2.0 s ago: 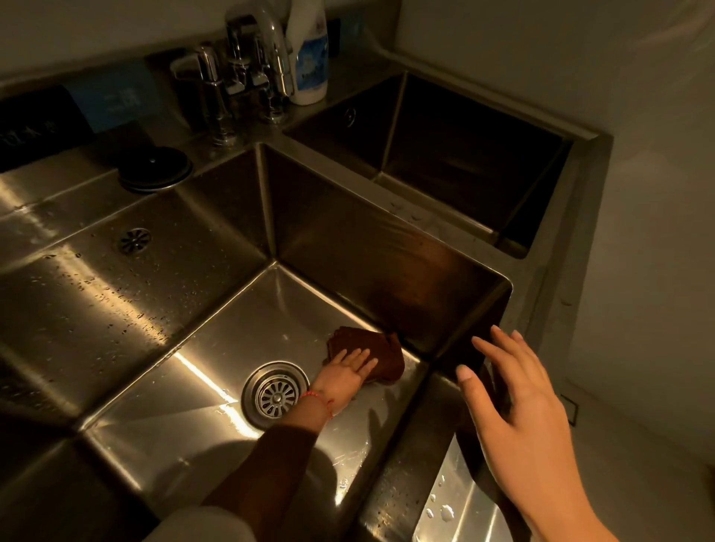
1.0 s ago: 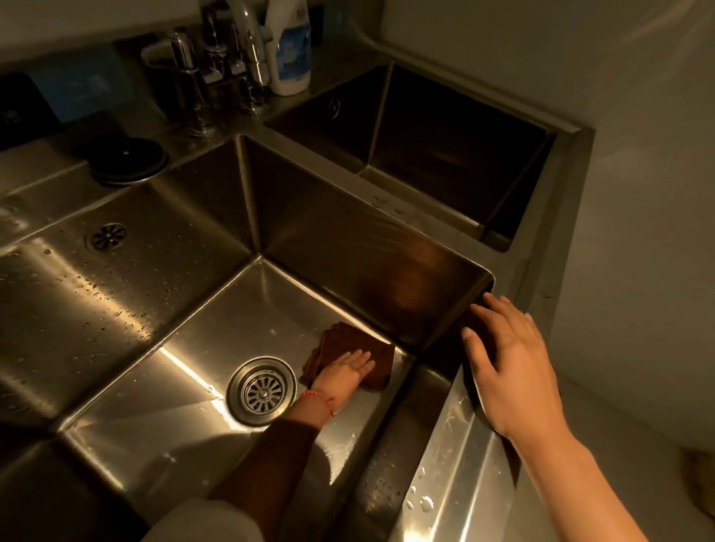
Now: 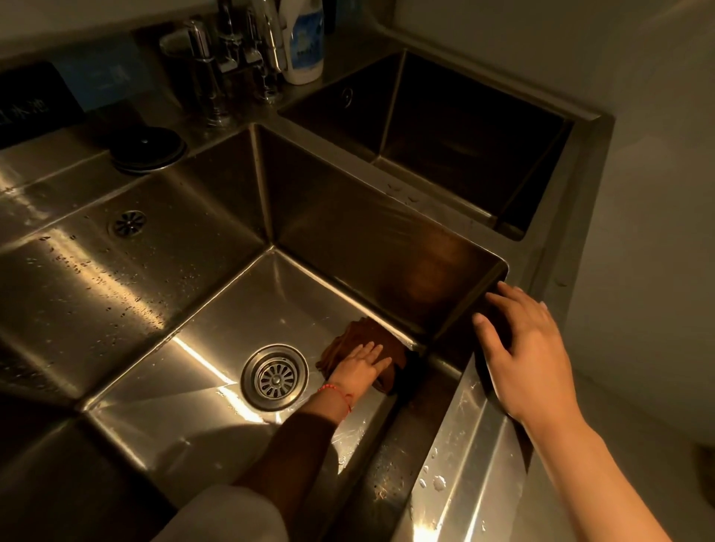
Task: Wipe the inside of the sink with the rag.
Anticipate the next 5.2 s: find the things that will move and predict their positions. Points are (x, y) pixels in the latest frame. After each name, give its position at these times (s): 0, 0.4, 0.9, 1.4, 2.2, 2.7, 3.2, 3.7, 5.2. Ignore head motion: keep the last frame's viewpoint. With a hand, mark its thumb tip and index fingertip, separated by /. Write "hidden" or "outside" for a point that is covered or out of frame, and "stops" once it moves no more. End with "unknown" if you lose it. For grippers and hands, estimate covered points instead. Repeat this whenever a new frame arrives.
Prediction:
dark red rag: (363, 353) (359, 359) (349, 377) (337, 401) (320, 432) (307, 448) (299, 460) (280, 445) (240, 443)
left hand: (365, 363)/(391, 347) (355, 369)/(386, 353) (345, 392)/(369, 366) (334, 418)/(360, 390) (322, 448)/(339, 421) (317, 467)/(326, 439) (308, 477)/(312, 441) (289, 463)/(288, 422) (274, 448)/(249, 420)
right hand: (477, 313)/(482, 289) (477, 313)/(482, 289) (477, 313)/(480, 290) (475, 315)/(481, 293) (476, 315)/(481, 294) (423, 368)/(423, 337) stops

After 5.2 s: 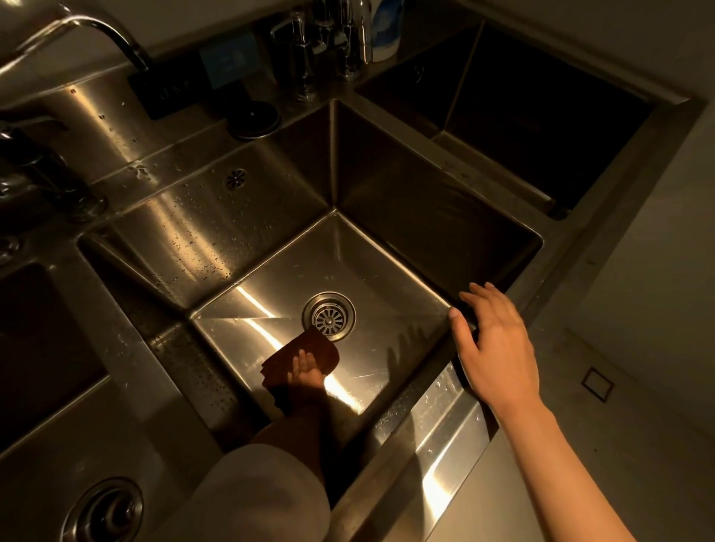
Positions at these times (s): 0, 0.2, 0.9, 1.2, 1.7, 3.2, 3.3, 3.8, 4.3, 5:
dark red rag: (298, 361) (292, 358) (270, 342) (270, 344) (261, 337) (238, 309) (245, 310) (263, 318) (280, 330) (284, 330)
left hand: (323, 370)/(306, 346) (317, 364)/(300, 341) (286, 348)/(278, 325) (286, 353)/(276, 329) (274, 346)/(265, 321) (253, 316)/(244, 293) (259, 317)/(252, 294) (274, 328)/(273, 302) (285, 336)/(291, 313) (291, 328)/(292, 319)

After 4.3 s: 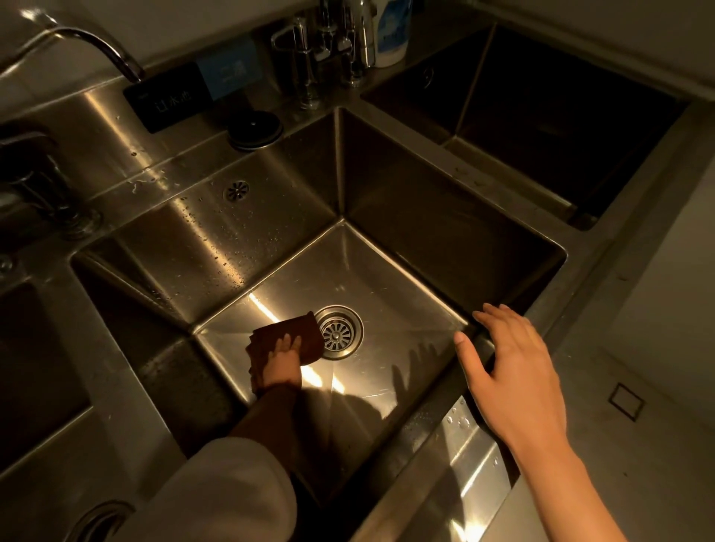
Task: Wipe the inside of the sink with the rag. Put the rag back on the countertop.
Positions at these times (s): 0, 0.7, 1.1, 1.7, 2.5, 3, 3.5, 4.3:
dark red rag: (285, 346) (288, 347) (300, 341) (309, 322) (339, 305) (463, 276) (652, 247) (662, 91)
left hand: (289, 353)/(296, 328) (294, 345)/(296, 335) (302, 337)/(309, 321) (304, 320)/(317, 294) (334, 342)/(364, 265) (417, 417)/(452, 319) (602, 377)/(627, 268) (606, 181)/(648, 106)
right hand: (457, 334)/(469, 309) (458, 333)/(471, 309) (459, 337)/(469, 311) (437, 337)/(445, 303) (339, 391)/(369, 308) (500, 345)/(514, 286) (666, 296)/(705, 241) (675, 152)/(710, 70)

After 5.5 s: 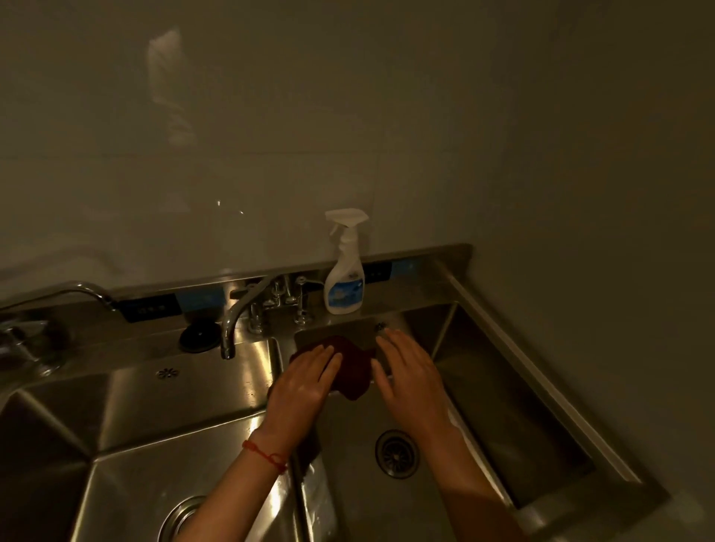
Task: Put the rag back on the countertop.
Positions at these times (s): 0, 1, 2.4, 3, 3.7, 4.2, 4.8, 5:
dark red rag: (330, 368) (335, 287) (305, 254) (300, 258) (304, 265) (277, 285) (78, 400) outside
white spray bottle with blue label: (345, 269) (345, 269) (344, 274) (346, 272) (360, 287) (342, 312) (229, 405) (139, 473)
left hand: (327, 380)/(334, 364) (328, 321)/(338, 285) (306, 261)/(311, 250) (299, 288)/(308, 253) (304, 298)/(313, 261) (273, 309)/(285, 276) (64, 442)/(67, 387) outside
right hand: (375, 365)/(381, 340) (379, 266)/(380, 246) (345, 232)/(339, 211) (347, 219)/(339, 216) (368, 222)/(354, 216) (346, 256)/(336, 230) (211, 334)/(179, 298) (93, 393)/(36, 363)

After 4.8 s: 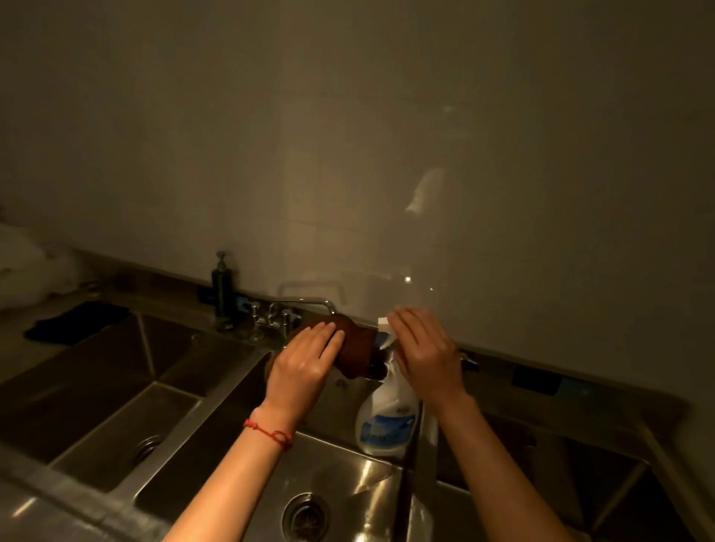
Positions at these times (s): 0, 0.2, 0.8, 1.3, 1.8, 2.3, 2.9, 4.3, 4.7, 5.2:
dark red rag: (333, 348) (265, 357) (73, 378) outside outside outside outside (60, 256) (91, 255) (121, 259)
white spray bottle with blue label: (389, 402) (330, 410) (161, 419) (94, 393) outside outside outside (66, 277) (95, 270) (136, 270)
left hand: (318, 366)/(334, 338) (257, 363)/(274, 348) (58, 413)/(78, 369) outside outside outside outside (45, 272)/(58, 253) (76, 271)/(89, 253) (110, 274)/(119, 255)
right hand: (401, 346)/(395, 316) (344, 345)/(337, 318) (172, 341)/(155, 316) (88, 327)/(62, 302) outside outside outside (99, 250)/(93, 233) (118, 239)/(126, 232) (161, 243)/(159, 233)

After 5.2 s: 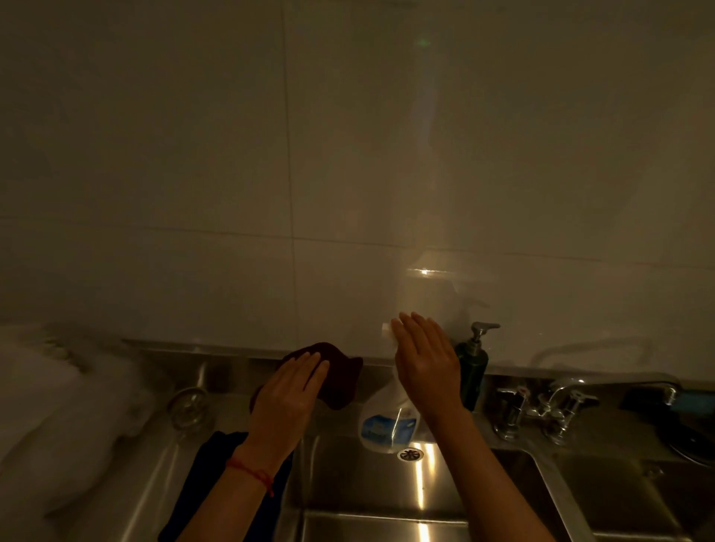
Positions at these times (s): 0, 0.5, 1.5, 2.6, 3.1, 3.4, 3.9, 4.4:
dark red rag: (314, 375) (317, 372) (306, 380) (295, 398) (280, 437) (254, 468) (248, 486) (236, 536)
white spray bottle with blue label: (390, 405) (393, 382) stops
left hand: (300, 409)/(317, 372) (304, 398)/(320, 366) (288, 405)/(307, 372) (288, 440)/(299, 397) (272, 455)/(277, 438) (236, 504)/(244, 467) outside/(221, 494) outside/(209, 532)
right hand: (407, 338)/(399, 319) (408, 324)/(401, 309) (393, 340)/(388, 310) (301, 431)/(312, 388) (293, 476)/(290, 437) (270, 491)/(262, 461) (268, 521)/(266, 478) outside/(265, 528)

